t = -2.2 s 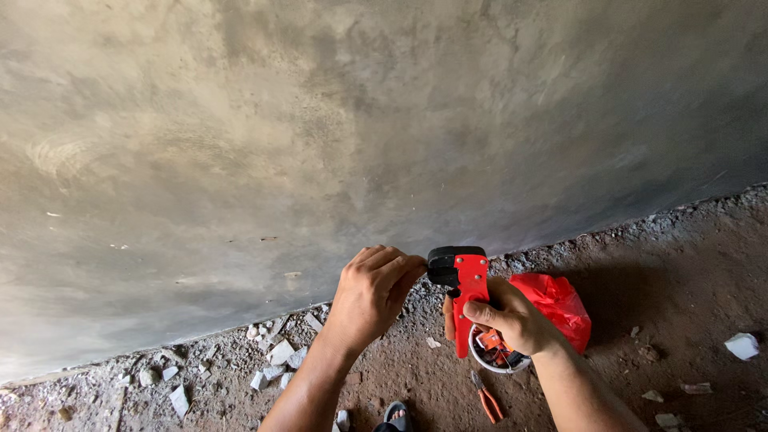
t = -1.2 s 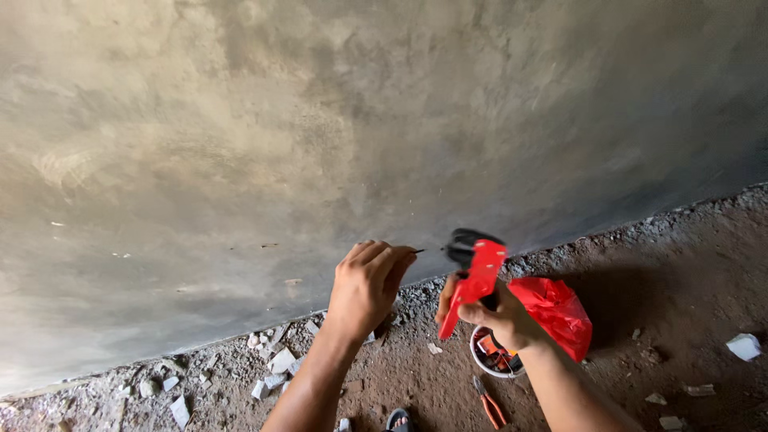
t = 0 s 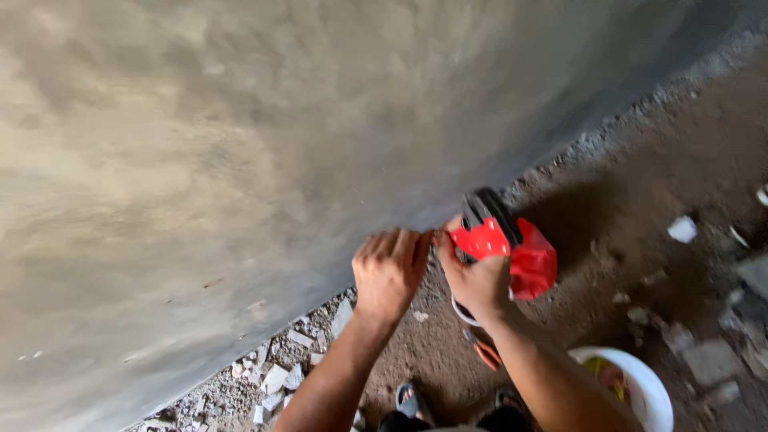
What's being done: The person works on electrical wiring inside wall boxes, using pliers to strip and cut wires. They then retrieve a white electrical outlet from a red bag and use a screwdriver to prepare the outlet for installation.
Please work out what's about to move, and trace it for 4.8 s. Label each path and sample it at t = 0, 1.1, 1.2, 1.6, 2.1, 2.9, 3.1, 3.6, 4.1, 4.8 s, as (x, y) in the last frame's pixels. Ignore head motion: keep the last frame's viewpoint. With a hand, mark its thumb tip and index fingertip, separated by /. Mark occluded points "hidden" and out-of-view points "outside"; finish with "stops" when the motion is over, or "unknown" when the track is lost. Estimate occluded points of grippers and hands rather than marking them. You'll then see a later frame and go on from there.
red and black wire stripper: (485, 234) (442, 320) (445, 315) (441, 303) stops
red plastic bag: (529, 262) (529, 262) (529, 262) (477, 207) (438, 216) (319, 289) (305, 316) (312, 346) (321, 347) (352, 367)
left hand: (427, 232)/(416, 241) (443, 303)/(440, 303) (448, 286)/(445, 286) (460, 257)/(457, 259) (388, 231)/(392, 237) (322, 361)/(324, 360) (334, 388)/(335, 390) (344, 399)/(346, 402) (340, 398)/(340, 400) (354, 378)/(356, 382)
right hand: (442, 233)/(448, 228) (446, 326)/(454, 307) (443, 314)/(446, 291) (460, 274)/(465, 258) (478, 212)/(476, 210) (358, 282)/(354, 277) (352, 298)/(349, 298) (353, 364)/(341, 370) (364, 372)/(356, 368) (374, 378)/(365, 374)

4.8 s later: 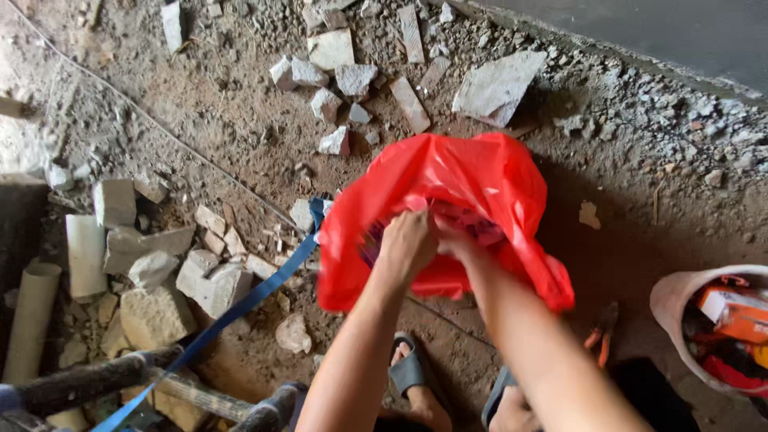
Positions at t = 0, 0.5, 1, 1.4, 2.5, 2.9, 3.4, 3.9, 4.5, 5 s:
red plastic bag: (442, 216) (467, 201) (460, 208) (440, 231) stops
white electrical outlet body: hidden hidden hidden (447, 221) hidden (762, 393) (545, 185) (545, 185) (695, 243) hidden
clear plastic wrapper: hidden hidden hidden (465, 252) hidden hidden (671, 346) (508, 251) stops
left hand: (423, 219)/(419, 222) (409, 243)/(405, 246) (398, 243)/(396, 243) (427, 241)/(429, 233) unknown
right hand: (442, 219)/(437, 199) (456, 198)/(443, 171) (414, 207)/(425, 201) (483, 268)/(494, 251) unknown

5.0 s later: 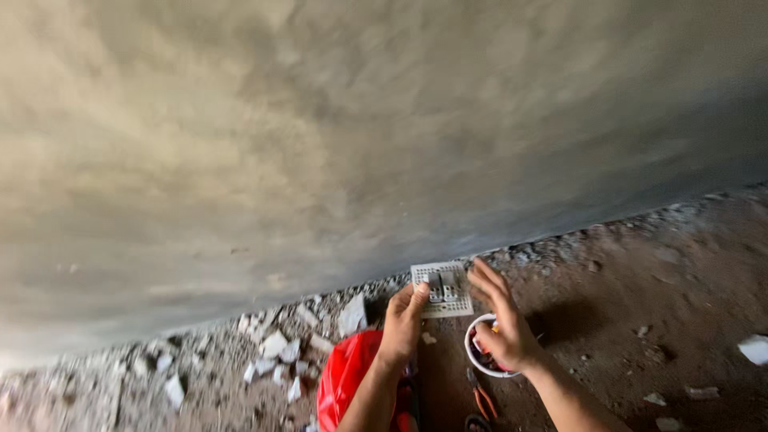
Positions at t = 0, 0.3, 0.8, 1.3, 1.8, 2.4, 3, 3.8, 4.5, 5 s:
white electrical outlet body: (442, 289) (476, 315) (480, 313) (489, 301) (477, 306) (466, 299) (465, 302) (469, 315) (469, 318) (476, 328)
left hand: (425, 285)/(441, 286) (441, 324)/(460, 324) (466, 339)/(471, 320) (487, 347)/(469, 324) (479, 355)/(463, 344) (470, 345)/(459, 342) (464, 349)/(454, 349) (469, 368)/(465, 338) (460, 348)/(460, 343) (460, 364)/(470, 344)
right hand: (473, 318)/(466, 276) (506, 333)/(491, 295) (510, 334)/(495, 283) (485, 323)/(502, 253) (478, 336)/(472, 263) (473, 311)/(472, 259) (470, 330)/(478, 288) (482, 338)/(483, 299) (474, 342)/(477, 307) (473, 354)/(476, 335)

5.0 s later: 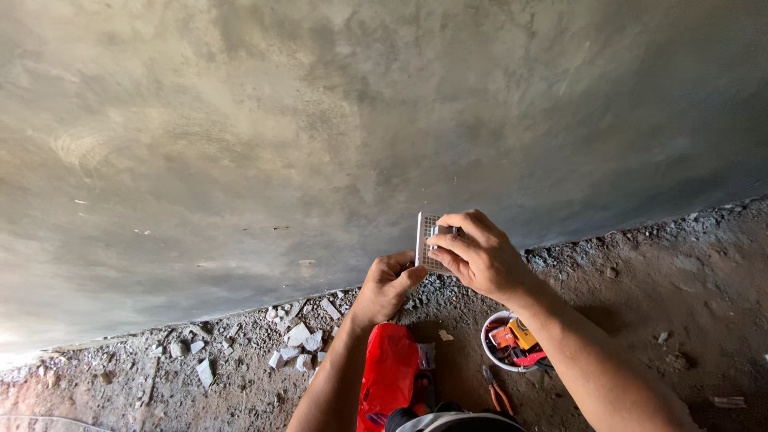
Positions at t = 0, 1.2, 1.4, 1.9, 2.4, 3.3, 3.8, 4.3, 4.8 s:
white electrical outlet body: (437, 242) (428, 223) (425, 225) (416, 233) (401, 224) (406, 237) (392, 215) (400, 220) (409, 228)
left hand: (424, 269)/(434, 263) (412, 245)/(418, 252) (409, 245)/(414, 260) (404, 261)/(415, 254) (414, 258)/(420, 260) (390, 257)/(408, 254) (407, 242)/(408, 248) (413, 249)/(414, 250) (384, 252)/(398, 250)
right hand: (432, 255)/(434, 240) (422, 235)/(441, 203) (415, 236)/(432, 209) (411, 244)/(409, 208) (393, 229)/(408, 203) (409, 260)/(398, 222) (396, 226)/(413, 199) (395, 221)/(406, 197) (405, 241)/(407, 210)

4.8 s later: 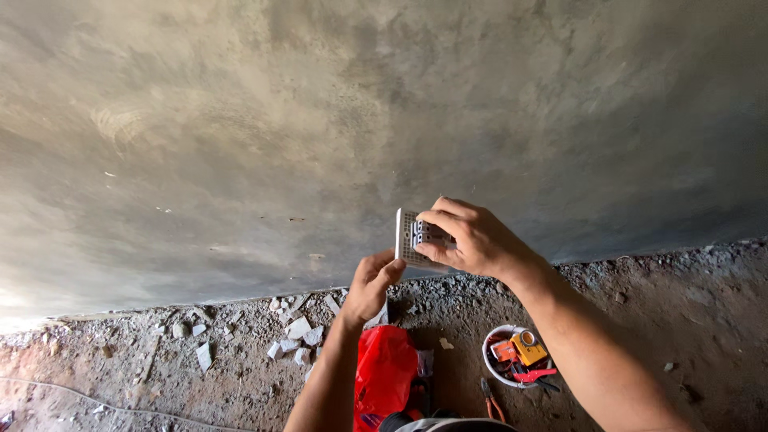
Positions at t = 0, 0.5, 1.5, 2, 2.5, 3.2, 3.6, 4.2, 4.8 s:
white electrical outlet body: (424, 240) (425, 246) (410, 231) (413, 234) (414, 253) (410, 231) (412, 230) (398, 222) (403, 221)
white outlet faceplate: hidden hidden hidden hidden hidden hidden hidden (401, 250) (360, 260)
left hand: (398, 263)/(411, 262) (397, 272)/(414, 272) (415, 259)/(419, 265) (412, 266)/(419, 261) (402, 269)/(409, 268) (395, 253)/(408, 261) (395, 255)/(411, 258) (386, 260)/(385, 279) (347, 278)/(350, 270)
right hand: (419, 251)/(423, 222) (417, 259)/(419, 227) (399, 247)/(409, 209) (407, 248)/(411, 211) (423, 279)/(403, 245) (401, 242)/(402, 208) (406, 236)/(407, 213) (398, 220)/(394, 208) (416, 205)/(397, 204)

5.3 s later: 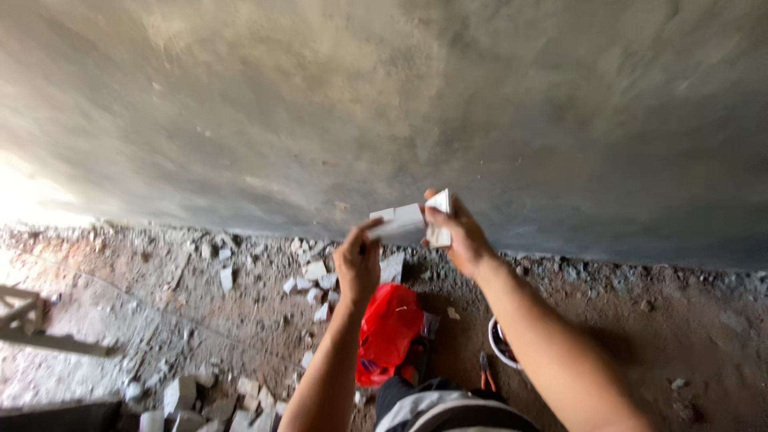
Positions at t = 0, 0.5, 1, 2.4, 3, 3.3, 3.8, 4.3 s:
white electrical outlet body: (438, 218) (426, 241) (426, 256) (520, 280) (546, 254) (566, 250) (553, 265) (429, 261)
white outlet faceplate: (396, 222) (367, 284) (354, 301) hidden hidden hidden hidden hidden
left hand: (376, 233)/(378, 219) (356, 277)/(352, 275) (352, 302)/(340, 294) (470, 246)/(498, 261) (526, 255)/(543, 251) (546, 253)/(563, 239) (535, 266)/(549, 260) (427, 274)/(412, 231)
right hand: (437, 211)/(426, 196) (413, 231)/(414, 224) (413, 248)/(416, 242) (529, 291)/(527, 266) (542, 298)/(547, 268) (526, 280)/(532, 273) (514, 290)/(519, 274) (480, 270)/(480, 261)

